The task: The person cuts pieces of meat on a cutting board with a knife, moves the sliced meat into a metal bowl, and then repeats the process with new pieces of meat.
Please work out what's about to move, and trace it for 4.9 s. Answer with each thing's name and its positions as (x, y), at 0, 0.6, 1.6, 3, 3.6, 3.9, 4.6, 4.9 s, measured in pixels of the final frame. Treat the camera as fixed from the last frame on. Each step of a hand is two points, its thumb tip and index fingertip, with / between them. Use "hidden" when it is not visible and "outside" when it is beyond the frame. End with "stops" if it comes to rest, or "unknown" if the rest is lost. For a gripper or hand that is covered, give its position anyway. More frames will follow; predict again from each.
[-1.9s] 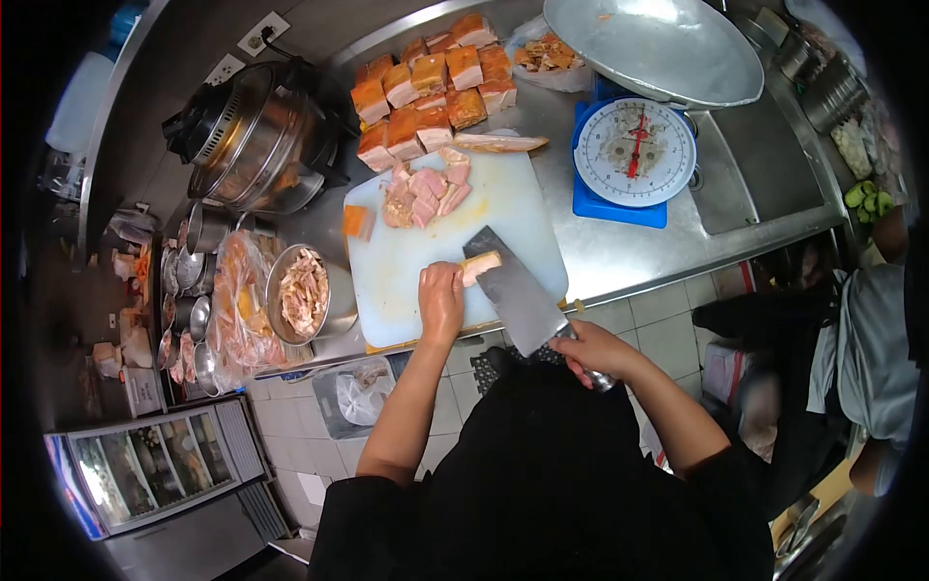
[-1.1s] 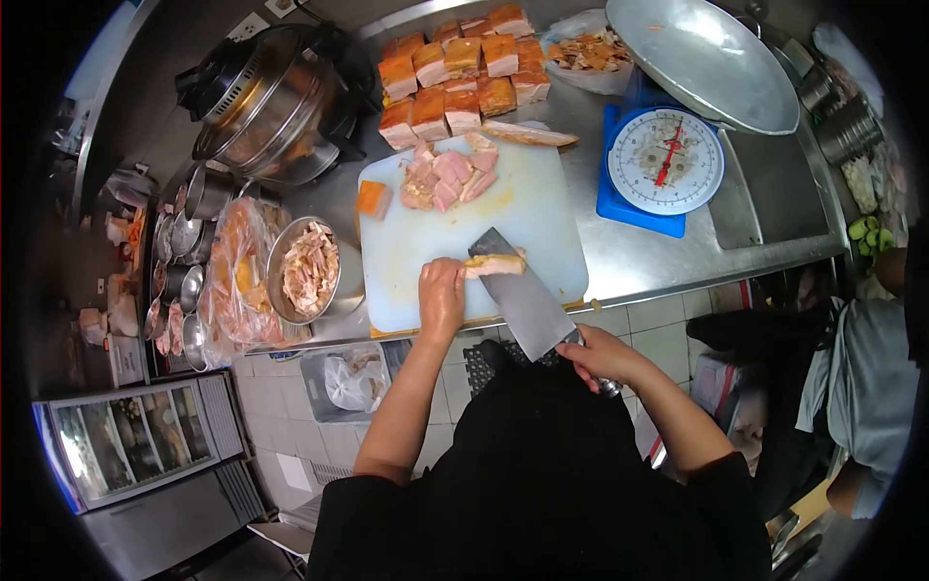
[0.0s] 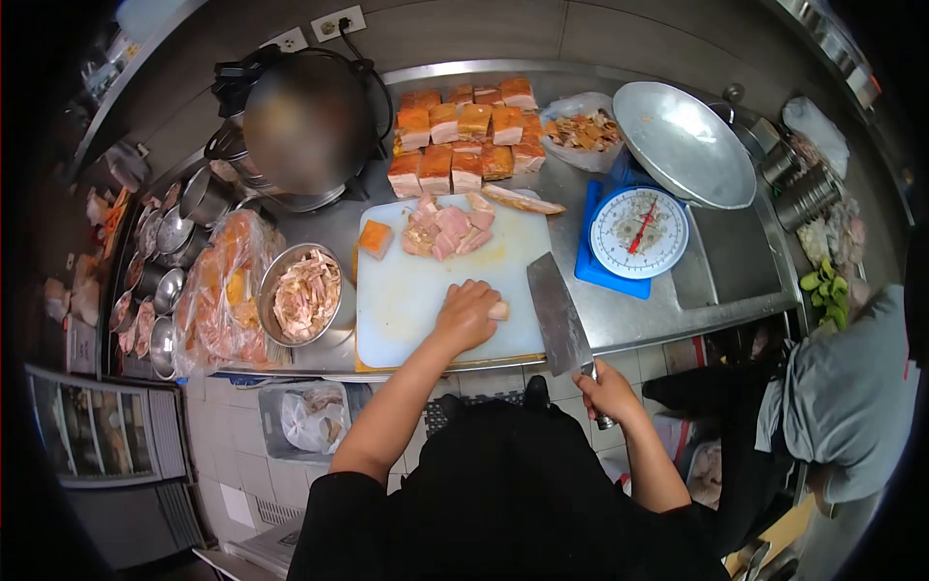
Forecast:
steel cleaver: (560, 320) (539, 302) (459, 281) (456, 283) (444, 285) (442, 287) (435, 282) (442, 295)
short pale pork belly strip: (486, 309) (484, 309) (478, 310) (477, 306) (472, 309) (471, 307) (463, 316) (465, 305)
left hand: (488, 315)/(496, 298) (477, 307)/(477, 298) (473, 305)/(472, 299) (467, 310)/(466, 304) (460, 311)/(460, 307) (460, 312)/(459, 307) (457, 316)/(457, 311) (442, 315)/(442, 311)
right hand: (575, 375)/(579, 373) (593, 345)/(588, 325) (513, 306)/(505, 294) (507, 321)/(502, 305) (499, 311)/(493, 299) (497, 310)/(487, 296) (478, 313)/(474, 305) (501, 322)/(495, 310)

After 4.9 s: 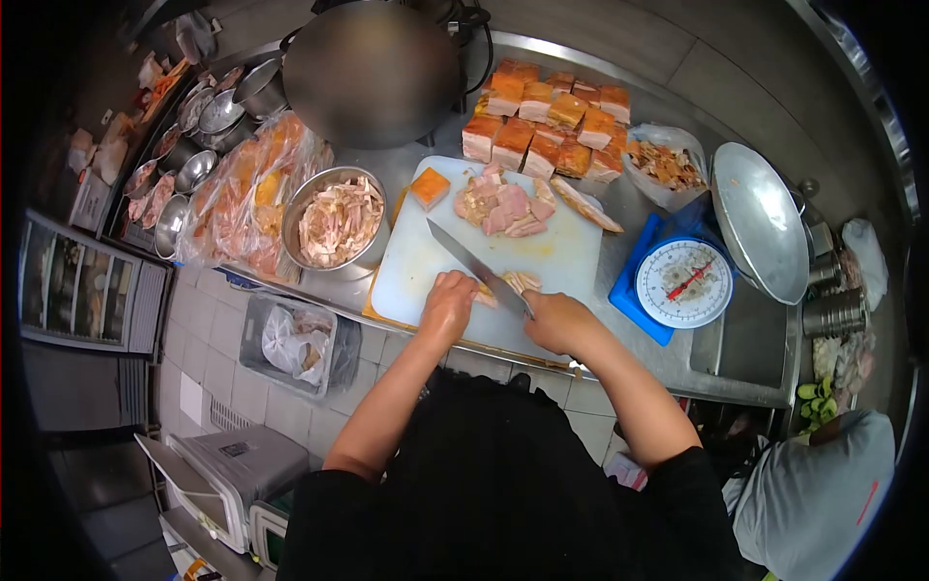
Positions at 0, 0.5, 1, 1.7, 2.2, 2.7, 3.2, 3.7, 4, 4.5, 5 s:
steel cleaver: (483, 272) (464, 261) (479, 249) (595, 320) (500, 324) (403, 269) (550, 309) (568, 324) (571, 325) (594, 354) (590, 333)
short pale pork belly strip: (501, 289) (501, 284) (490, 295) (511, 291) (482, 274) (342, 210) (340, 210) hidden hidden hidden hidden
long pork belly strip with golden skin: (585, 205) (585, 205) (585, 205) (585, 205) (585, 205) (585, 205) (585, 205) (585, 205) (585, 205) (576, 222) (487, 294)
left hand: (472, 291)/(474, 287) (471, 292)/(471, 290) (474, 297)/(476, 291) (467, 249)/(475, 254) (497, 267)/(485, 246) (326, 172)/(319, 165) (362, 212)/(342, 182) (381, 175)/(379, 164) (575, 213)/(583, 199) (585, 217)/(580, 213) (493, 286)/(498, 280)
right hand: (532, 321)/(529, 306) (506, 306)/(504, 294) (511, 307)/(515, 296) (594, 379)/(597, 372) (505, 373)/(509, 362) (450, 333)/(452, 322) (571, 380)/(572, 373) (585, 388)/(586, 380) (585, 386)/(587, 380) (604, 413)/(604, 405) (597, 388)/(599, 381)

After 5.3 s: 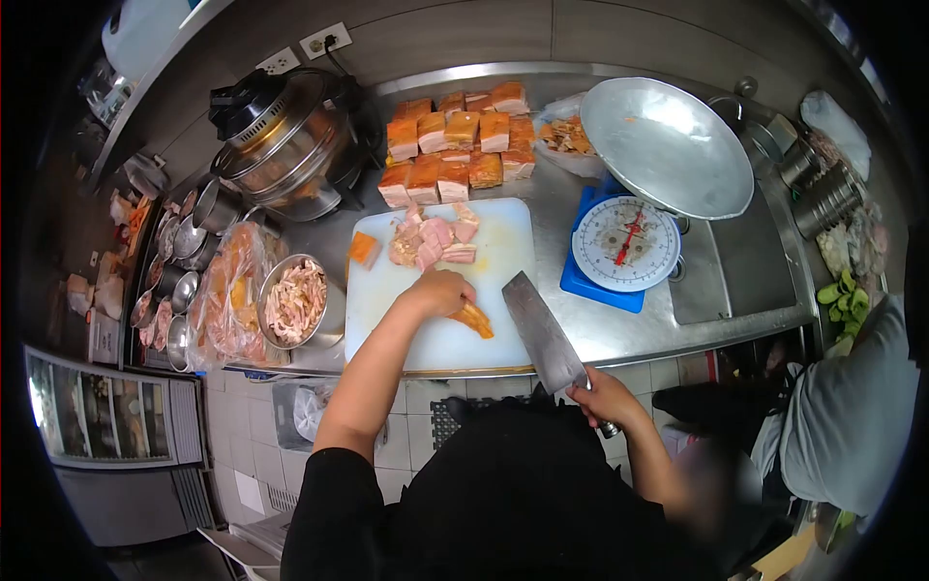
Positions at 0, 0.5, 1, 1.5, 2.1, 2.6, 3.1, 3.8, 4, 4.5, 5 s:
steel cleaver: (544, 336) (544, 346) (544, 339) (548, 334) (537, 339) (539, 339) (522, 322) (498, 313) (492, 311) (465, 289) (480, 303)
long pork belly strip with golden skin: (463, 309) (464, 304) (461, 303) (462, 304) (462, 303) (462, 305) (461, 305) (459, 306) (458, 306) (459, 307) (427, 320)
left hand: (459, 299)/(468, 300) (472, 324)/(465, 312) (478, 332)/(468, 317) (478, 332)/(469, 316) (479, 329)/(468, 315) (474, 328)/(464, 315) (466, 318)/(454, 303) (444, 299)/(436, 287) (445, 301)/(438, 289) (487, 317)/(458, 296) (425, 354)/(419, 329)
right hand: (568, 388)/(572, 380) (582, 388)/(580, 379) (592, 368)/(590, 365) (596, 362)/(588, 352) (582, 369)/(579, 366) (581, 381)/(576, 370) (566, 360)/(562, 353) (538, 346)/(535, 339) (530, 342)/(529, 334) (505, 325)/(506, 317) (523, 351)/(534, 339)

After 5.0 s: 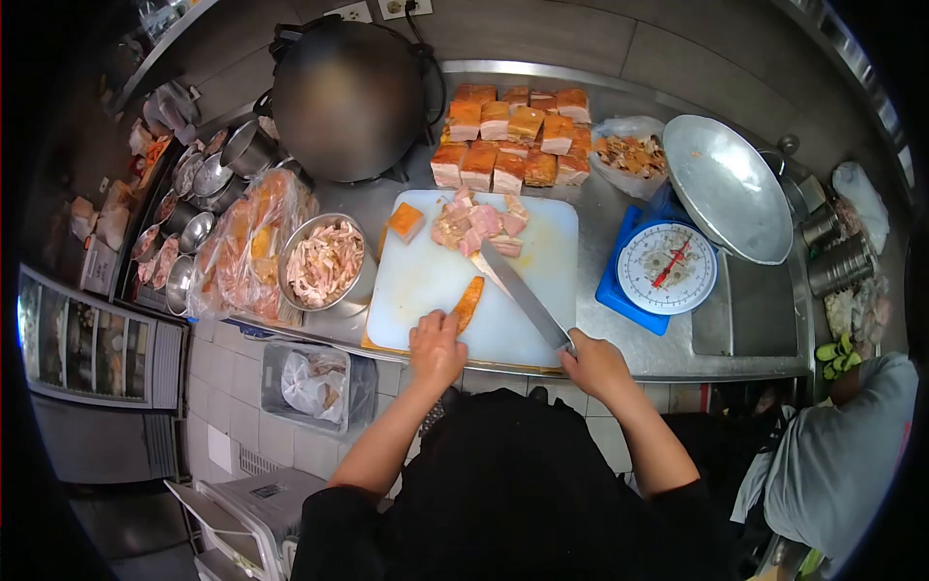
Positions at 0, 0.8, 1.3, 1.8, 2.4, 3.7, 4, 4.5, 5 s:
steel cleaver: (527, 299) (488, 290) (463, 314) (450, 332) (485, 314) (591, 353) (606, 360) (580, 336) (553, 364)
long pork belly strip with golden skin: (464, 306) (431, 310) (424, 314) (421, 318) (430, 307) hidden hidden (501, 282) (486, 322)
left hand: (457, 340)/(456, 314) (397, 326)/(396, 319) (406, 325)/(400, 322) (405, 333)/(398, 332) (410, 317)/(405, 315) (599, 122)/(616, 138) (620, 103)/(612, 122) (513, 295)/(515, 285) (492, 321)/(493, 314)
right hand: (562, 353)/(573, 344) (522, 359)/(536, 349) (501, 367)/(514, 359) (491, 371)/(504, 363) (511, 368)/(525, 366) (586, 412)/(590, 419) (605, 418)/(609, 425) (577, 394)/(582, 395) (557, 420)/(558, 422)

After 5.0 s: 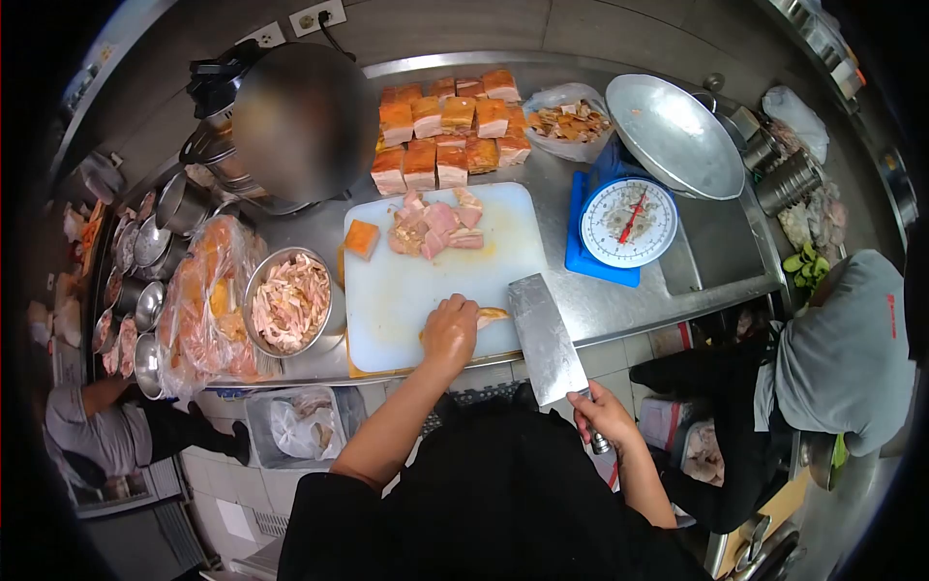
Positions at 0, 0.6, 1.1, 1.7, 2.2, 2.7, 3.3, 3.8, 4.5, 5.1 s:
steel cleaver: (547, 341) (527, 332) (519, 337) (518, 348) (492, 342) (483, 348) (519, 324) (536, 311) (457, 290) (445, 283)
left hand: (475, 316)/(474, 309) (478, 312)/(474, 310) (475, 311)/(471, 311) (450, 322)/(448, 317) (449, 321)/(447, 321) (430, 329)/(430, 328) (435, 330)/(430, 321) (455, 319)/(461, 298) (453, 316)/(454, 300) (452, 312)/(452, 300)
right hand: (568, 393)/(568, 395) (558, 372)/(558, 374) (552, 378)/(553, 377) (553, 382)/(553, 382) (527, 377)/(529, 377) (518, 382)/(520, 379) (549, 374)/(548, 367) (580, 362)/(578, 346) (516, 308)/(506, 297) (500, 312)/(497, 296)

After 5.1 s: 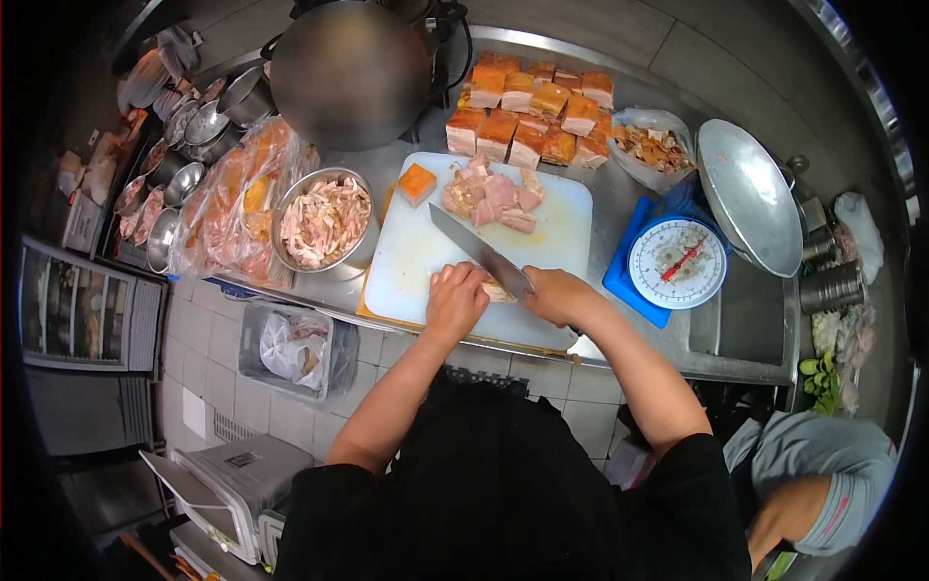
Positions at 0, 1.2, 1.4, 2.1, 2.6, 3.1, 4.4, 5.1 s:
steel cleaver: (485, 254) (472, 270) (455, 257) (443, 249) (455, 249) (437, 262) (440, 244) (582, 320)
long pork belly strip with golden skin: (492, 288) (481, 278) (477, 280) (472, 276) (458, 285) (480, 274) (466, 276) (497, 277)
left hand: (480, 285)/(485, 274) (457, 281)/(457, 274) (459, 283)/(459, 274) (458, 283)/(455, 280) (441, 296)/(441, 283) (441, 287)/(441, 277) (436, 287)/(433, 280) (467, 258)/(450, 245)
right hand: (528, 301)/(531, 285) (524, 313)/(519, 293) (508, 296)/(503, 280) (491, 297)/(492, 283) (493, 297)/(496, 281) (488, 305)/(489, 291) (477, 295)/(478, 284) (584, 378)/(587, 373)

